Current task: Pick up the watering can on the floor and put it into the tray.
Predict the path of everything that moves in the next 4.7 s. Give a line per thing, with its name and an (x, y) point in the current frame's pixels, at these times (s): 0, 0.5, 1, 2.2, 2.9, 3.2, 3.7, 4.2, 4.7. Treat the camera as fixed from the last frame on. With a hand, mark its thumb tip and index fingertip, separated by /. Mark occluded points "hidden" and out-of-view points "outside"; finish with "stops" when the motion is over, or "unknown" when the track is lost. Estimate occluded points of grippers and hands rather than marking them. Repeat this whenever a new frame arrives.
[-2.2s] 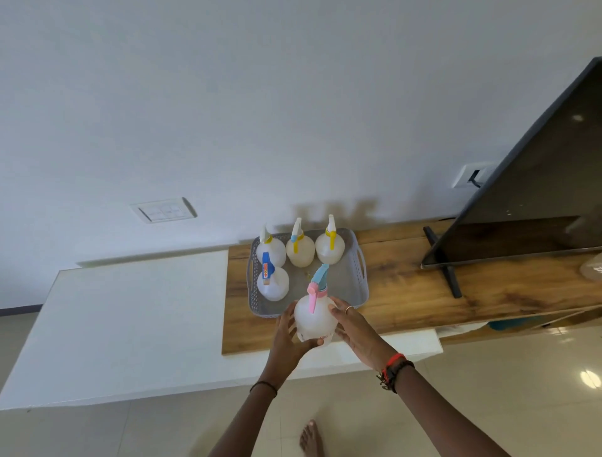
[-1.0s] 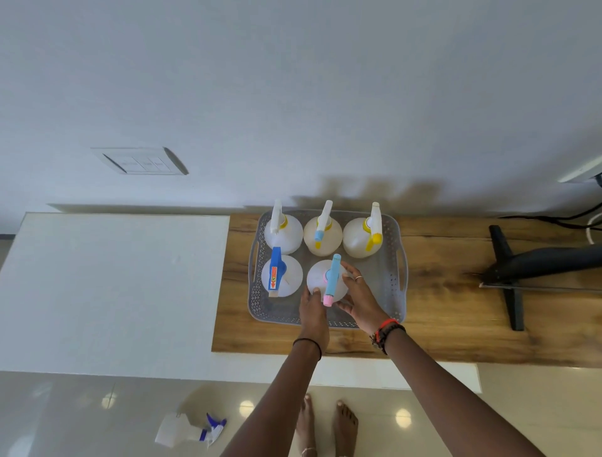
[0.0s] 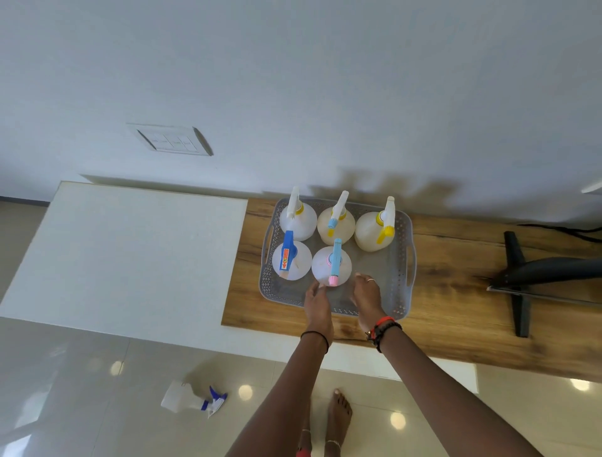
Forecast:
spray bottle with dark blue trigger and white head: (189, 399) (189, 399) (189, 399) (192, 402) (179, 404) (152, 412) (147, 414) (224, 383) (317, 338)
left hand: (325, 289)/(324, 282) (266, 344)/(270, 340) (122, 433)/(136, 427) (173, 416)/(184, 379) (166, 431)/(160, 395) (147, 446)/(128, 413) outside/(110, 419) (221, 436)/(197, 374) (331, 382)/(303, 330)
right hand: (357, 278)/(351, 277) (313, 330)/(312, 331) (217, 405)/(213, 409) (186, 419)/(179, 418) (165, 427)/(164, 419) (128, 439)/(135, 423) (135, 432)/(141, 407) (245, 389)/(234, 371) (336, 339)/(336, 317)

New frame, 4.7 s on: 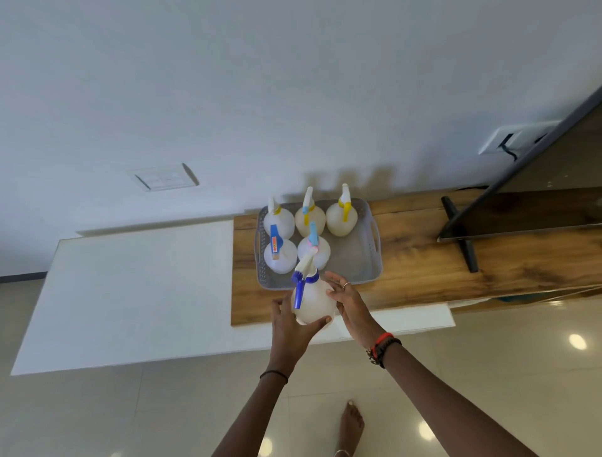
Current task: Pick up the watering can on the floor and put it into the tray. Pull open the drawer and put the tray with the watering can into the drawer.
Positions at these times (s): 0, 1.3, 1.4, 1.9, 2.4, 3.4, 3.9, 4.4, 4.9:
spray bottle with dark blue trigger and white head: (312, 296) (352, 253) (352, 253) (348, 249) stops
left hand: (330, 321)/(300, 291) (359, 272)/(338, 253) (357, 272)/(336, 252) (354, 270)/(334, 252) (357, 266)/(334, 250) (320, 312)/(317, 303) (287, 356)/(284, 348) (268, 375)/(264, 368) (266, 367)/(262, 359)
right hand: (327, 291)/(323, 276) (361, 246)/(358, 243) (361, 247)/(357, 244) (357, 244)/(358, 244) (357, 240)/(357, 241) (391, 289)/(388, 285) (420, 334)/(418, 333) (442, 352)/(437, 354) (449, 338)/(449, 326)

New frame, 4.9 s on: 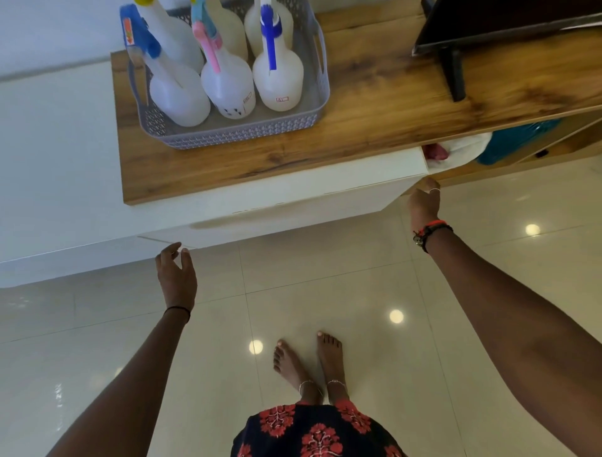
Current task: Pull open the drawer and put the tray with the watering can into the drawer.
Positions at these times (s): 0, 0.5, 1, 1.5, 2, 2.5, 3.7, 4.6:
white drawer: (287, 214) (287, 214) (288, 215) (291, 226) (287, 229) (290, 241) (297, 270) (303, 288)
left hand: (183, 251)/(179, 244) (187, 245)/(182, 239) (193, 249)/(187, 242) (217, 255)/(204, 231) (218, 268)/(212, 239) (222, 293)/(214, 261) (275, 338)/(277, 332) (282, 374)/(284, 371)
right hand: (419, 194)/(421, 182) (411, 203)/(421, 177) (420, 206)/(426, 175) (416, 215)/(429, 183) (358, 240)/(349, 209) (358, 261)/(348, 231) (342, 329)/(333, 332) (346, 364)/(342, 365)

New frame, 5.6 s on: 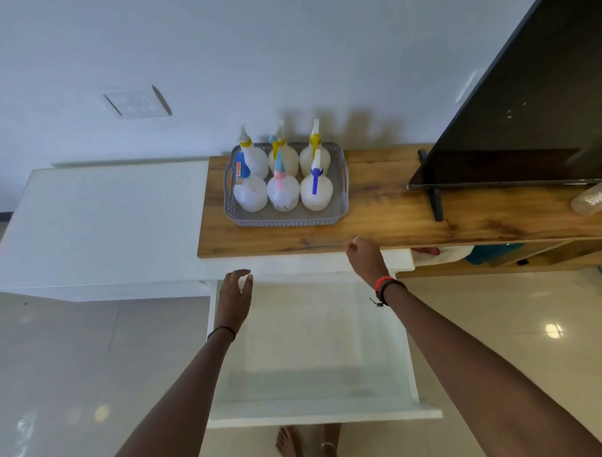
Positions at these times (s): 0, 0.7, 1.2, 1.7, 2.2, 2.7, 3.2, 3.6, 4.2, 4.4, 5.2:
spray bottle with pink and light blue trigger: (283, 188) (283, 188) (283, 188) (284, 193) (286, 212) (293, 257) (294, 310) (291, 353) (295, 363) (297, 356) (302, 346)
spray bottle with dark blue trigger and white head: (316, 188) (316, 188) (316, 188) (317, 191) (320, 211) (332, 255) (337, 308) (335, 353) (332, 363) (331, 357) (331, 345)
gray perforated plastic tray: (286, 185) (286, 185) (287, 184) (288, 188) (290, 207) (297, 250) (298, 300) (296, 342) (299, 353) (300, 347) (305, 336)
left hand: (247, 275)/(248, 271) (203, 179)/(207, 174) (230, 175)/(234, 182) (228, 180)/(234, 181) (227, 201)/(232, 204) (225, 245)/(232, 243) (218, 304)/(224, 296) (215, 341)/(223, 332) (233, 347)/(238, 341) (239, 340)/(245, 337) (253, 335)/(256, 329)
right hand: (355, 244)/(350, 248) (360, 175)/(353, 177) (345, 170)/(340, 177) (350, 177)/(347, 181) (355, 195)/(353, 201) (370, 235)/(364, 237) (377, 284)/(370, 285) (377, 328)/(368, 327) (369, 340)/(361, 340) (366, 335)/(360, 335) (360, 327)/(356, 327)

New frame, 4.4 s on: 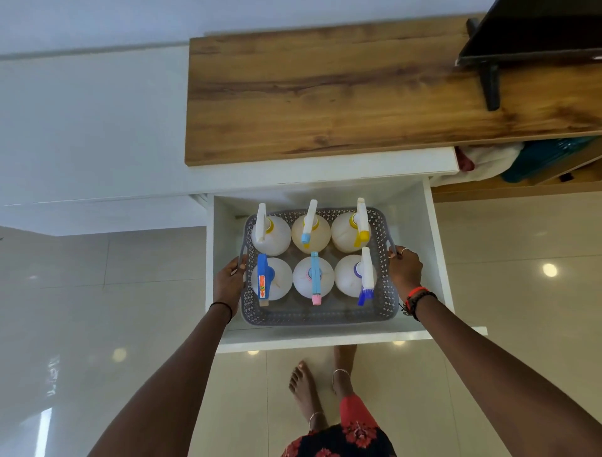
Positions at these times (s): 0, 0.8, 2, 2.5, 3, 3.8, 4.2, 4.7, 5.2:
spray bottle with pink and light blue trigger: (314, 277) (317, 270) (317, 269) (317, 269) (317, 269) (316, 230) (314, 211) (314, 211) (312, 201)
spray bottle with dark blue trigger and white head: (356, 276) (351, 268) (351, 266) (351, 266) (351, 266) (348, 228) (346, 208) (344, 209) (343, 198)
gray perforated plastic tray: (318, 268) (320, 260) (320, 259) (320, 259) (320, 259) (319, 224) (317, 212) (316, 213) (315, 207)
white drawer: (325, 266) (325, 266) (325, 266) (325, 266) (327, 269) (324, 242) (323, 232) (323, 234) (321, 227)
left hand: (246, 261)/(252, 259) (261, 261)/(263, 256) (253, 284)/(248, 276) (307, 334)/(306, 327) (307, 340)/(311, 327) (303, 285)/(306, 275) (286, 253)/(278, 248) (272, 261)/(273, 267) (271, 240)/(275, 249)
right hand: (396, 251)/(388, 253) (384, 248)/(378, 250) (396, 276)/(392, 275) (351, 327)/(352, 315) (352, 337)/(349, 321) (345, 281)/(355, 282) (350, 255)/(360, 261) (374, 259)/(377, 260) (371, 241)/(373, 243)

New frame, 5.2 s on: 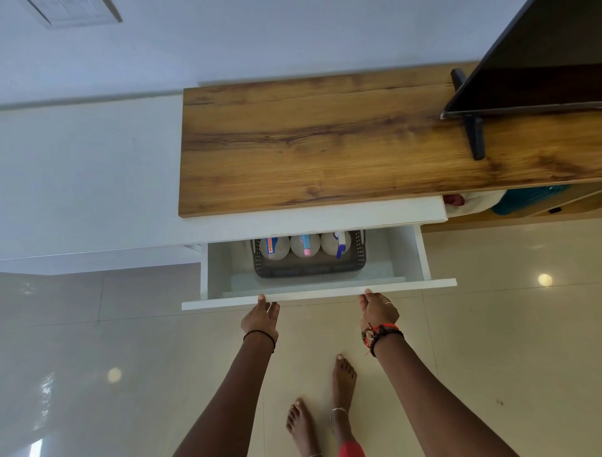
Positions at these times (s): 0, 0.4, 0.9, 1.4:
white drawer: (315, 269) (315, 257) (314, 245) (315, 240)
left hand: (264, 294)/(268, 300) (240, 272)/(262, 277) (224, 256)/(255, 260) (225, 234)/(250, 244)
right hand: (364, 291)/(366, 291) (385, 261)/(377, 270) (405, 228)/(385, 245) (404, 216)/(392, 233)

